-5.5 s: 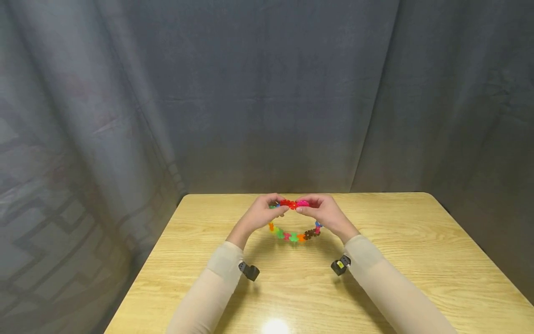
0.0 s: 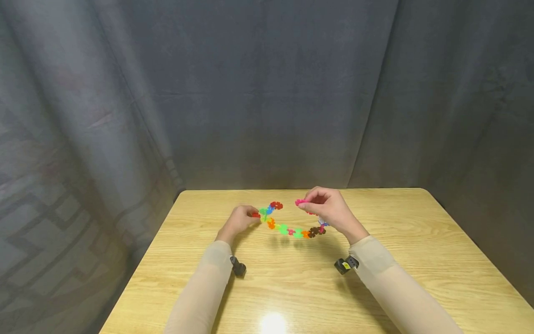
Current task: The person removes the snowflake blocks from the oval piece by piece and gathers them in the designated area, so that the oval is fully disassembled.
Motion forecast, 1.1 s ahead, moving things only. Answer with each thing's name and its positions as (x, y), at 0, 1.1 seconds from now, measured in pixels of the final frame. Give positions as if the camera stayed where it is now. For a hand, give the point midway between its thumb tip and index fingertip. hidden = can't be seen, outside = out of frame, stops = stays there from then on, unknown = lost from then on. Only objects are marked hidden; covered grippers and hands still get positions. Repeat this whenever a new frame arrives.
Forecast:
left hand: (263, 217) (271, 192)

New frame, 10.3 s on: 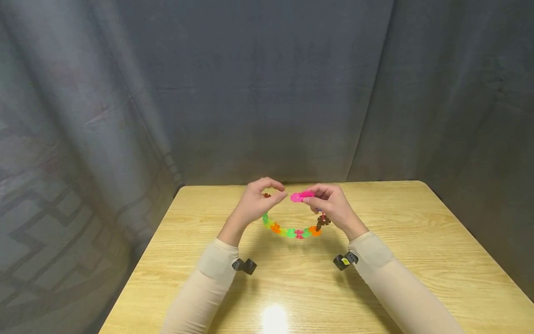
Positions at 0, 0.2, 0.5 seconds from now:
left hand: (289, 194) (298, 200) (306, 203)

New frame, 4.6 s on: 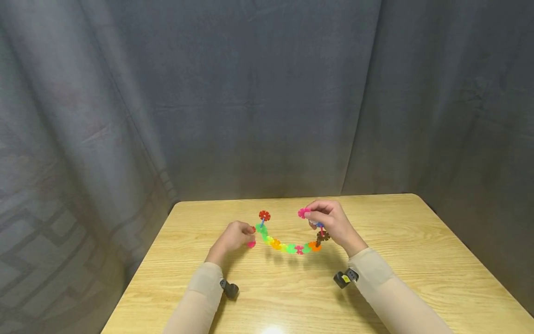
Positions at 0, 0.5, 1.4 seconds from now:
left hand: (257, 239) (257, 235) (262, 212)

